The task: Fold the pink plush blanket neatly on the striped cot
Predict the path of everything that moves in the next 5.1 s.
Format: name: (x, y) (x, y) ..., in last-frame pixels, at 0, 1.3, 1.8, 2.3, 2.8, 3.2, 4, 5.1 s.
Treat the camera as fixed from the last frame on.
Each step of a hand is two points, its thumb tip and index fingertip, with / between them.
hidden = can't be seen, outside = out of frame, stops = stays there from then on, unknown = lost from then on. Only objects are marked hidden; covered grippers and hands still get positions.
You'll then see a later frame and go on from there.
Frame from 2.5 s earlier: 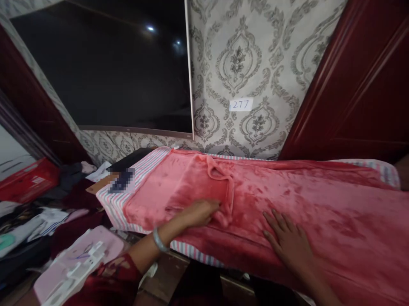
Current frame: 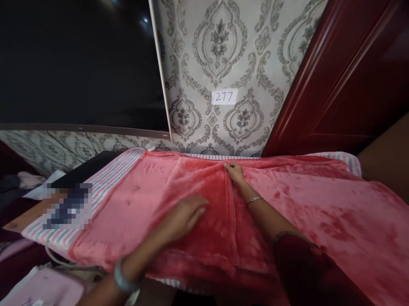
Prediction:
left hand: (202, 208)/(210, 203) (194, 160)/(194, 162) (193, 159)/(194, 161) (199, 163)/(198, 158) (234, 241)/(236, 235) (233, 254)/(238, 247) (221, 253)/(230, 250) (204, 167)/(201, 157)
right hand: (223, 164)/(228, 170) (227, 169)/(222, 162) (226, 170)/(222, 163) (225, 169)/(223, 161) (228, 163)/(225, 159) (227, 164)/(225, 161) (229, 166)/(226, 159) (213, 167)/(218, 155)

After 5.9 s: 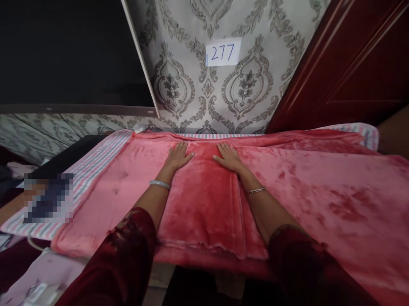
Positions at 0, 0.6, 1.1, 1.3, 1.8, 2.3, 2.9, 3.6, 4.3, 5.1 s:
pink plush blanket: (281, 191) (281, 191) (281, 191) (281, 191) (281, 191) (281, 191) (281, 191) (230, 192) (220, 187) (197, 198)
left hand: (193, 153)/(186, 143) (199, 177)/(200, 162) (196, 185)/(196, 167) (202, 210)/(203, 185) (202, 230)/(206, 204) (192, 237)/(197, 214) (151, 219)/(144, 204) (155, 235)/(145, 211) (154, 241)/(148, 213) (70, 237)/(57, 223)
right hand: (211, 156)/(217, 145) (206, 185)/(213, 167) (216, 196)/(217, 177) (213, 222)/(215, 194) (221, 245)/(220, 214) (231, 252)/(226, 223) (225, 236)/(219, 214) (186, 170)/(172, 162) (183, 161)/(176, 162) (134, 172)/(124, 160)

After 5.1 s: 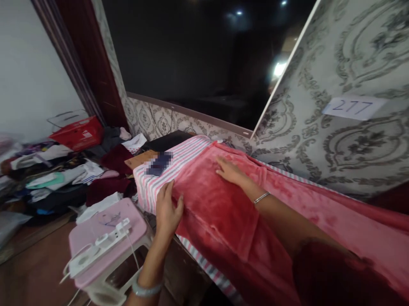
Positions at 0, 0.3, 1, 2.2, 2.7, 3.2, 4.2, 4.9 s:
pink plush blanket: (281, 225) (302, 228) (302, 228) (302, 228) (307, 231) (333, 243) (292, 220) (271, 210)
left hand: (181, 194)/(176, 179) (195, 208)/(196, 200) (229, 232)/(233, 220) (241, 209)/(244, 197) unknown
right hand: (218, 169)/(213, 157) (228, 186)/(225, 174) (251, 217)/(245, 201) outside outside unknown

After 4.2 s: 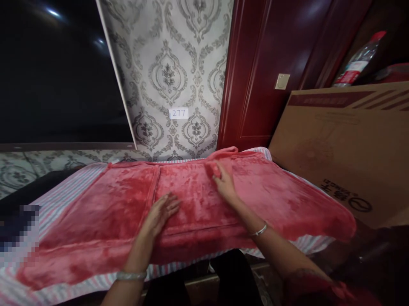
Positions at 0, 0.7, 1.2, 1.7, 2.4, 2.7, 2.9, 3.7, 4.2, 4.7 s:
pink plush blanket: (169, 196) (166, 197) (168, 198) (173, 200) (170, 204) (166, 204) (164, 203) (161, 196) stops
left hand: (167, 195)/(168, 192) (174, 202)/(173, 197) unknown
right hand: (222, 173)/(222, 158) (190, 222)/(181, 209) (192, 230)/(179, 215) (192, 225)/(177, 211) (184, 227)/(171, 211) (175, 229)/(167, 217) (176, 230)/(169, 218) (233, 213)/(232, 204) (231, 220)/(230, 203) (235, 229)/(230, 204)

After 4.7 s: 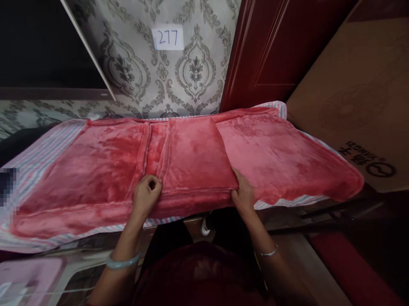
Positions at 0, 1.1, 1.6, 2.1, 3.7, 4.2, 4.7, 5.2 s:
left hand: (159, 180)/(158, 186) (162, 169)/(156, 164) (170, 143)/(165, 133) (170, 136)/(163, 127) (165, 163)/(162, 144) (165, 171)/(159, 151) (161, 162)/(164, 148) (184, 154)/(176, 143)
right hand: (233, 192)/(231, 168) (232, 192)/(222, 172) (233, 192)/(224, 171) (233, 192)/(225, 172) (232, 193)/(223, 172) (234, 192)/(224, 174) (240, 171)/(234, 161) (198, 155)/(199, 143)

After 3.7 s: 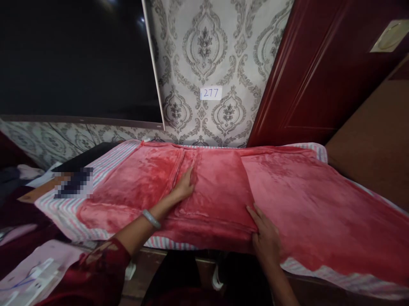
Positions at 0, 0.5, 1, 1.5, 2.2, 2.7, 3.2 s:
left hand: (192, 184)/(193, 166) (191, 191)/(190, 172) (190, 182)/(194, 170) (211, 179)/(205, 167) (210, 179)/(204, 166) (216, 160)/(214, 153) (214, 159)/(208, 152)
right hand: (257, 233)/(247, 206) (259, 233)/(248, 208) (267, 210)/(262, 196) (223, 182)/(225, 171) (223, 182)/(225, 171) (233, 156)/(232, 150) (224, 161)/(226, 155)

